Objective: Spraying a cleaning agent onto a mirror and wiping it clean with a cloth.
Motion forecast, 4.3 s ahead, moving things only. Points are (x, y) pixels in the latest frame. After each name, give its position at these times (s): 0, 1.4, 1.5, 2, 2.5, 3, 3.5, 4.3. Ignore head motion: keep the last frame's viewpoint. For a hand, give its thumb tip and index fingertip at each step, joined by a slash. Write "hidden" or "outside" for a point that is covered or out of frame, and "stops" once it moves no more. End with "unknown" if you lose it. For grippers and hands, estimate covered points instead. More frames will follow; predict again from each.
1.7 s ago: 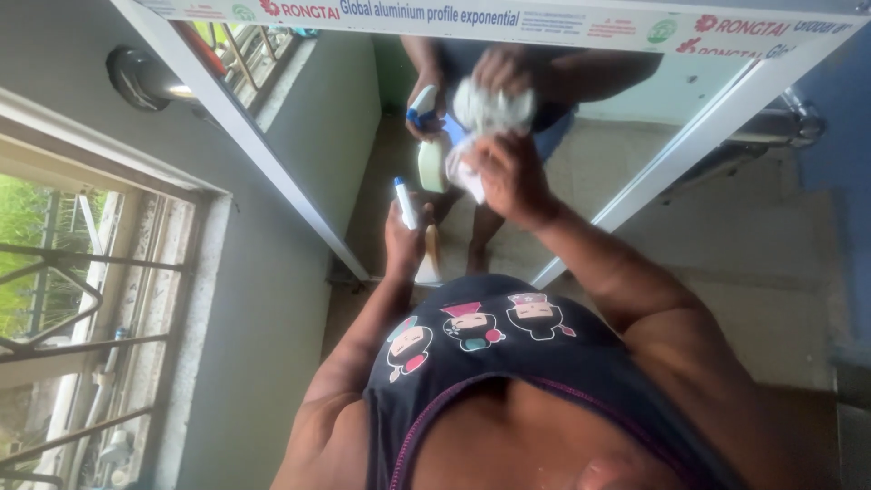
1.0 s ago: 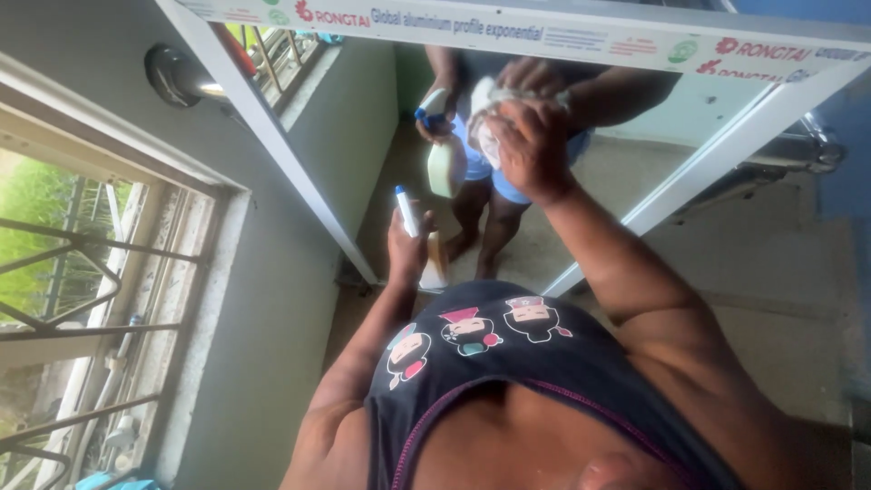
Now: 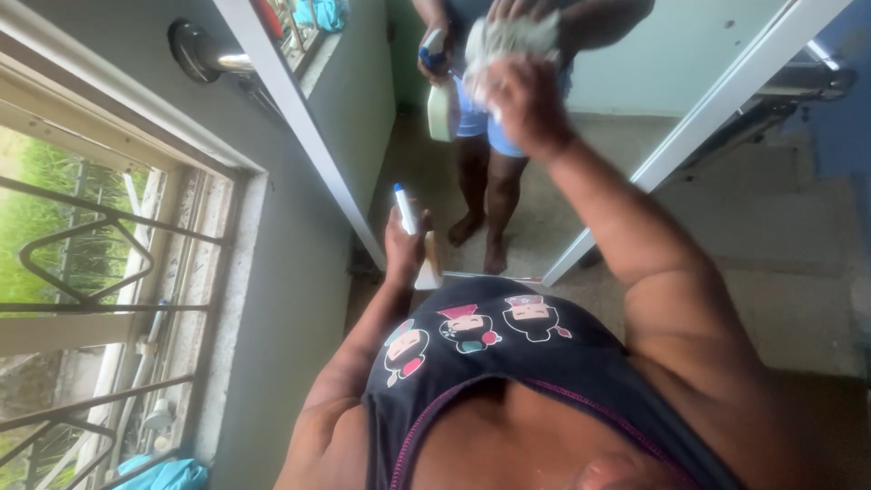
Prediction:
spray bottle with blue nozzle: (419, 241) (435, 244) (440, 241) (442, 249) (446, 242) (456, 244) (451, 243) (448, 242)
white cleaning cloth: (495, 82) (534, 137) (532, 140) (517, 81) (570, 96) (530, 148) (513, 168) (565, 111)
left hand: (427, 212)/(415, 202) (439, 214)/(427, 206) (445, 212)/(432, 203) (445, 219)/(429, 211) (453, 212)/(438, 204) (462, 214)/(449, 206) (456, 212)/(441, 205) (454, 213)/(437, 204)
right hand: (487, 90)/(481, 84) (526, 151)/(517, 142) (525, 156)/(518, 150) (512, 100)/(503, 91) (555, 95)/(554, 90) (527, 168)/(516, 158) (508, 179)/(501, 171) (552, 115)/(554, 111)

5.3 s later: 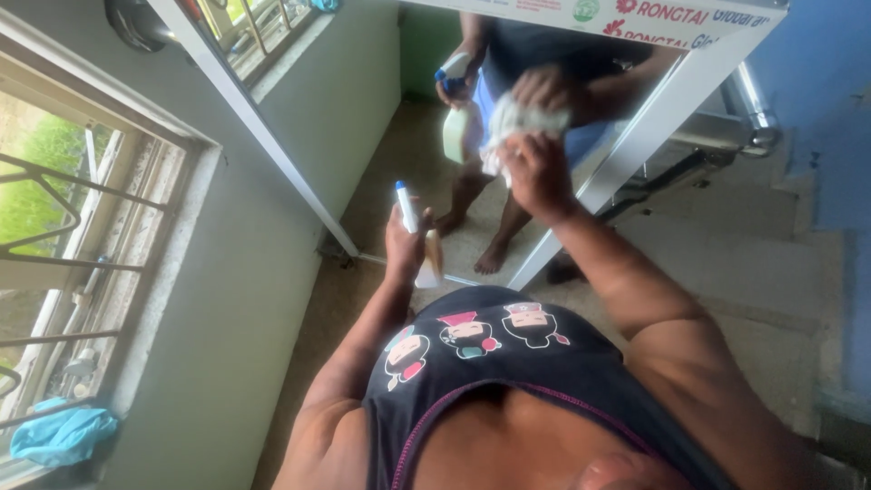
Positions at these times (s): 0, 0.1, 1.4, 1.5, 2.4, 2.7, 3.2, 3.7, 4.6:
spray bottle with blue nozzle: (421, 240) (420, 238) (432, 240) (431, 238) (433, 230) (438, 231) (437, 236) stops
white cleaning cloth: (508, 150) (509, 121) (526, 159) (526, 159) (585, 80) (592, 109) (569, 153) (564, 181) (519, 122)
left hand: (429, 208)/(417, 198) (428, 208)/(417, 198) (443, 210)/(433, 199) (442, 210)/(434, 198) (450, 203)/(436, 190) (453, 203)/(440, 190) (453, 209)/(440, 197) stops
right hand: (500, 155)/(497, 146) (505, 129)/(500, 120) (521, 169)/(517, 161) (520, 175)/(513, 167) (599, 69)/(587, 64) (596, 104)/(596, 95) (571, 163)/(573, 149) (571, 180)/(565, 166) (511, 131)/(510, 123)

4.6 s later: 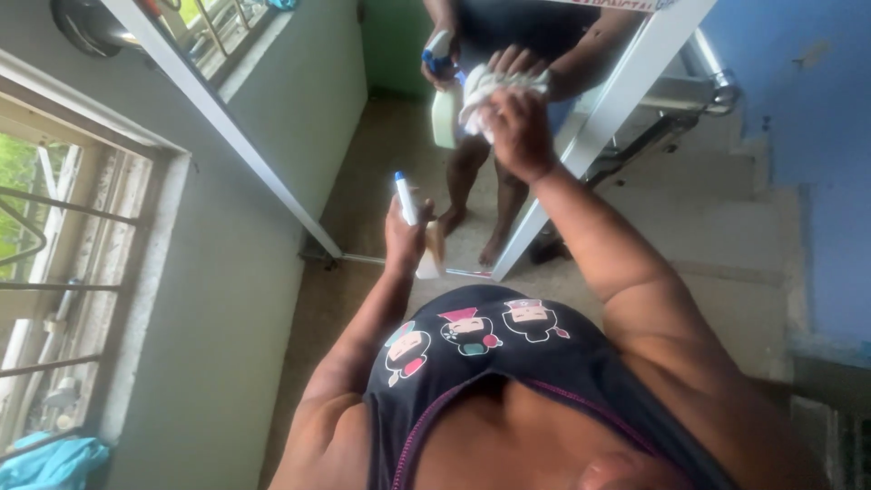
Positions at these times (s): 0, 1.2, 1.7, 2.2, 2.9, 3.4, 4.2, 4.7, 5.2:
spray bottle with blue nozzle: (421, 230) (439, 236) (439, 241) (439, 242) (431, 245) (425, 248) (415, 252) stops
white cleaning cloth: (491, 108) (465, 72) (459, 105) (459, 150) (447, 79) (439, 74) (454, 172) (424, 54) (418, 77)
left hand: (432, 201)/(417, 190) (444, 206)/(426, 199) (441, 209)/(425, 201) (441, 213)/(424, 205) (432, 215)/(417, 208) (428, 216)/(411, 208) (419, 223)/(403, 215) stops
right hand: (484, 117)/(483, 109) (464, 81)/(454, 74) (452, 119)/(446, 107) (456, 174)/(449, 167) (453, 81)/(438, 75) (438, 84)/(425, 70) (449, 193)/(448, 191) (427, 71)/(416, 56) (414, 99)/(400, 82)

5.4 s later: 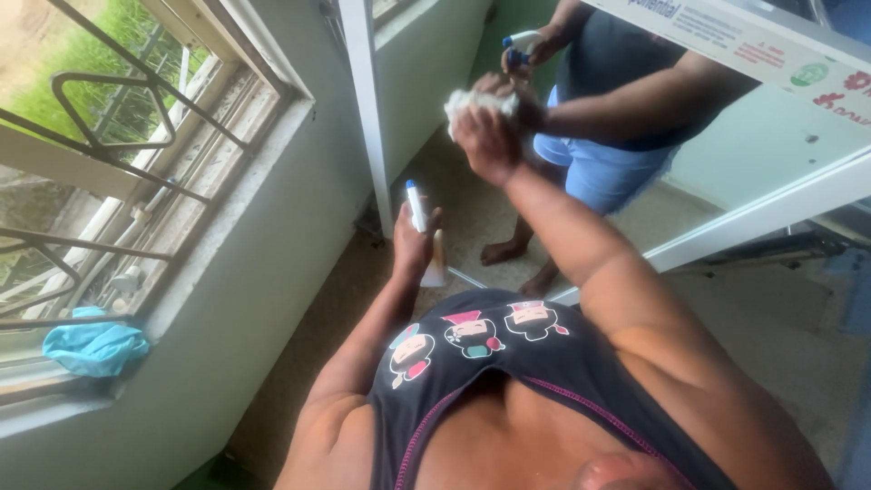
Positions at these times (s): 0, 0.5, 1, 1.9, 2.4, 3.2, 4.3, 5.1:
spray bottle with blue nozzle: (427, 238) (421, 241) (426, 241) (415, 246) (410, 252) (424, 246) (409, 255) (417, 243)
white cleaning cloth: (470, 113) (482, 160) (463, 24) (447, 103) (463, 164) hidden (428, 130) (425, 33)
left hand: (438, 210)/(425, 199) (430, 214)/(417, 204) (434, 213)/(422, 203) (422, 220)/(409, 210) (418, 226)/(403, 217) (431, 219)/(418, 210) (417, 229)/(399, 221) (421, 213)/(407, 204)
right hand: (465, 133)/(455, 113) (474, 179)/(471, 174) (478, 31)/(463, 13) (442, 125)/(431, 110) (456, 184)/(451, 179) unknown

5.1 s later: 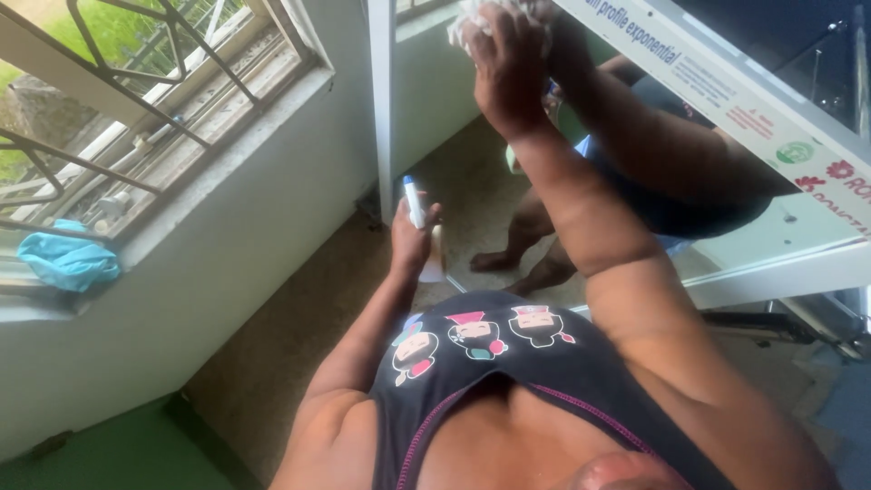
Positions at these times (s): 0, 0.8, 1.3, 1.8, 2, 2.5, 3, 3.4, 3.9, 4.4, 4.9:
spray bottle with blue nozzle: (426, 234) (406, 230) (384, 228) (373, 227) (378, 225) (388, 217) (382, 220) (380, 221) (377, 224) (398, 214) (413, 204)
white cleaning cloth: (482, 27) (442, 30) (436, 101) (451, 168) (431, 131) (453, 5) (437, 64) (436, 99) (450, 146) (445, 40) (465, 17)
left hand: (436, 205)/(424, 195) (420, 205)/(404, 192) (399, 204)/(387, 192) (388, 204)/(378, 192) (393, 201)/(383, 189) (403, 193)/(393, 182) (397, 196)/(384, 183) (396, 198)/(385, 186) (391, 200)/(382, 188) (413, 190)/(404, 177) (432, 182)/(419, 166)
right hand: (482, 45)/(470, 26) (424, 48)/(422, 41) (425, 124)/(421, 113) (440, 180)/(436, 174) (440, 134)/(432, 116) (449, 13)/outside (422, 74)/(419, 62) (411, 110)/(411, 103) (428, 159)/(426, 156) (450, 51)/(437, 35) (471, 21)/(472, 11)

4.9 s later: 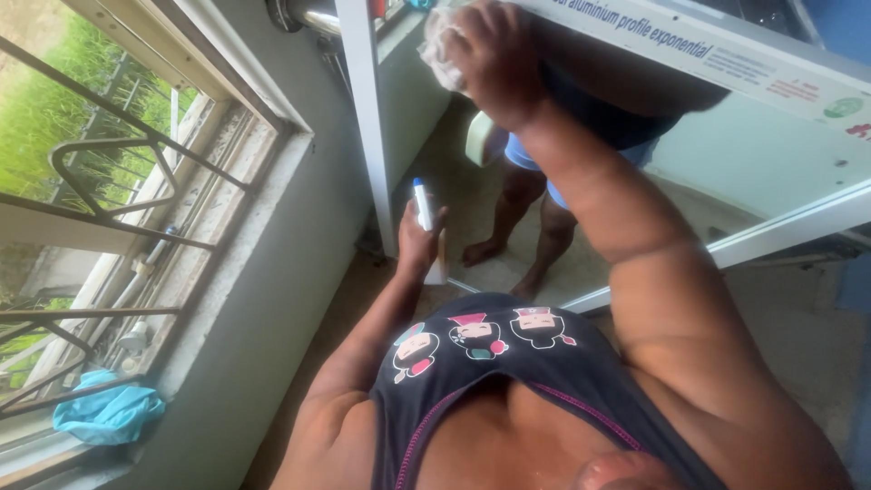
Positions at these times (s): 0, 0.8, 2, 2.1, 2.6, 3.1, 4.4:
spray bottle with blue nozzle: (431, 235) (454, 212) (455, 226) (453, 226) (440, 232) (436, 238) (428, 245)
white cleaning cloth: (450, 48) (505, 130) (515, 105) (505, 115) (480, 165) (517, 87) (477, 181)
left hand: (445, 210)/(427, 196) (471, 185)/(457, 171) (469, 200)/(456, 186) (468, 200)/(455, 187) (452, 205)/(439, 192) (447, 210)/(433, 198) (439, 218)/(425, 205)
right hand: (457, 50)/(456, 40) (517, 137)/(508, 125) (519, 116)/(514, 103) (506, 126)/(499, 112) (474, 179)/(468, 173) (525, 92)/(518, 70) (478, 190)/(470, 187)

